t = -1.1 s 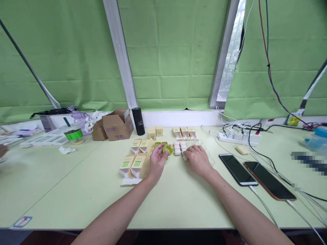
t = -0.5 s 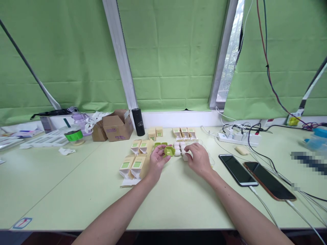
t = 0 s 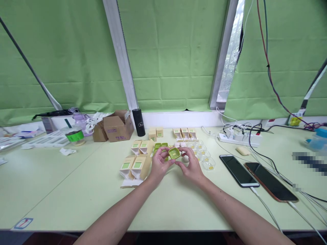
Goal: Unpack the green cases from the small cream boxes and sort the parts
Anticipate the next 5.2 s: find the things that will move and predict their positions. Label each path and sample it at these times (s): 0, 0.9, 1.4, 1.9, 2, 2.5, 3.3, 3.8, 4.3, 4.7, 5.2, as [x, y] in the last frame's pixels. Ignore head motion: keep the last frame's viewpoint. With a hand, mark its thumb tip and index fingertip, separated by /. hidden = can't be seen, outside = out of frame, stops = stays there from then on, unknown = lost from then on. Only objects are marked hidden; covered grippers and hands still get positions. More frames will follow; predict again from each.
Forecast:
small yellow ring loop: hidden [180, 158] [178, 156] [177, 154] [175, 154] [173, 156] [173, 157] [173, 157] hidden hidden hidden
left hand: [177, 160]/[169, 151] [175, 154]/[175, 161] [173, 154]/[172, 157] [175, 156]/[174, 152] [175, 157]/[174, 152] [176, 158]/[176, 154] [174, 157]/[174, 158] [174, 158]/[174, 155] [176, 161]/[175, 150] [176, 161]/[176, 151] [177, 163]/[178, 154]
right hand: [178, 161]/[178, 150] [177, 161]/[180, 152] [178, 161]/[180, 151] [179, 160]/[180, 151] [179, 160]/[180, 151] [178, 161]/[178, 151] [177, 163]/[177, 153] [178, 161]/[176, 151] [181, 162]/[178, 149] [182, 160]/[177, 151] [182, 158]/[177, 159]

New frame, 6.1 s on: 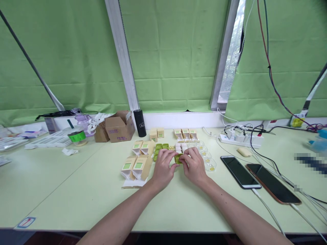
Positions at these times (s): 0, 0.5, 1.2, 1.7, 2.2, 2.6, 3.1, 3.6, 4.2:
green case shell: [178, 159] [177, 158] [176, 157] [165, 147] [161, 145] [161, 145] [162, 147] [165, 147] [163, 143]
left hand: [178, 163]/[179, 154] [177, 162]/[178, 153] [175, 161]/[177, 152] [165, 152]/[163, 144] [161, 149]/[158, 143] [162, 149]/[159, 144] [163, 148]/[161, 148] [162, 146]/[164, 151] [165, 147]/[163, 149]
right hand: [184, 158]/[179, 160] [183, 158]/[179, 161] [183, 158]/[180, 161] [183, 158]/[179, 161] [176, 158]/[175, 160] [175, 157]/[174, 159] [176, 165]/[175, 167] [176, 173]/[177, 178] [176, 173]/[177, 178]

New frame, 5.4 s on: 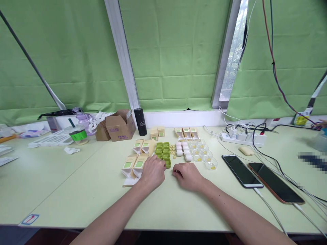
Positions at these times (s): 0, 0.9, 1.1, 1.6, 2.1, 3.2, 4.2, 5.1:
small cream box: [161, 132] [161, 132] [161, 132] [162, 132] [163, 132] [179, 159] [181, 165] [182, 164]
left hand: [164, 167]/[163, 171] [159, 148]/[160, 145] [157, 135]/[157, 130] [161, 133]/[160, 127] [163, 134]/[163, 128] [178, 162]/[179, 152] [169, 162]/[175, 157] [180, 170]/[177, 158]
right hand: [176, 173]/[178, 177] [177, 173]/[178, 177] [178, 173]/[177, 176] [177, 176]/[177, 175] [176, 176]/[178, 173] [188, 163]/[188, 155] [193, 161]/[186, 154] [193, 154]/[189, 151]

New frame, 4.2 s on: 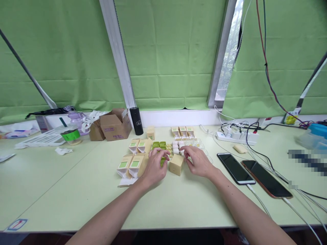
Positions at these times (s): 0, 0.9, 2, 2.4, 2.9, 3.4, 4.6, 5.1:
small cream box: [176, 164] [178, 163] [172, 156] [173, 156] [173, 157] [174, 158] [172, 155] [171, 155]
left hand: [165, 161]/[170, 156] [176, 169]/[173, 157] [169, 162]/[175, 157] [170, 163]/[176, 158] [169, 164]/[174, 157] [172, 165]/[173, 154] [170, 163]/[170, 148] [170, 162]/[171, 148]
right hand: [189, 160]/[181, 153] [188, 153]/[184, 150] [179, 163]/[178, 147] [178, 165]/[178, 149] [179, 162]/[179, 149] [181, 157]/[180, 148] [186, 158]/[175, 153] [185, 158]/[175, 152]

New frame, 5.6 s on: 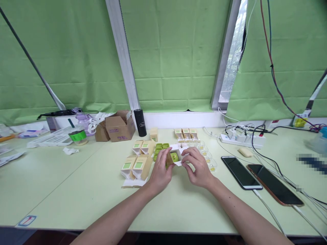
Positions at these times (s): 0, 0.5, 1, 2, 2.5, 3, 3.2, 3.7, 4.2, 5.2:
small cream box: [174, 157] [174, 158] [176, 160] [174, 154] [169, 147] [165, 151] [165, 152] [170, 150] [174, 151] [178, 149]
green case with clear base: [175, 157] [175, 158] [180, 160] [191, 156] [186, 162] [180, 173] stops
left hand: [172, 164]/[172, 148] [172, 164]/[174, 150] [176, 166]/[179, 152] [172, 161]/[171, 147] [168, 154]/[161, 142] [164, 150]/[160, 143] [163, 150]/[162, 144] [163, 150]/[166, 147] [166, 151]/[170, 147] [175, 159]/[172, 147]
right hand: [185, 164]/[181, 164] [182, 164]/[179, 158] [182, 158]/[181, 161] [196, 147]/[195, 151] [187, 153]/[187, 157] [182, 167]/[180, 168] [181, 166]/[180, 167] [181, 158]/[182, 156] [181, 157]/[184, 154] [180, 155]/[182, 147]

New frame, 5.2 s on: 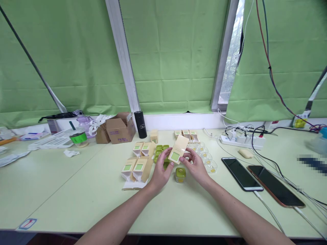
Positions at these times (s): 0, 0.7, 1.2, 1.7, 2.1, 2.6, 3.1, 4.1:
small cream box: [178, 150] [178, 153] [179, 151] [180, 151] [179, 151] [180, 150] [182, 153] [182, 162]
left hand: [175, 161]/[172, 149] [175, 161]/[172, 150] [174, 164]/[171, 150] [169, 158]/[171, 153] [174, 158]/[171, 153] [175, 163]/[173, 152] [172, 159]/[173, 151] [170, 161]/[174, 161]

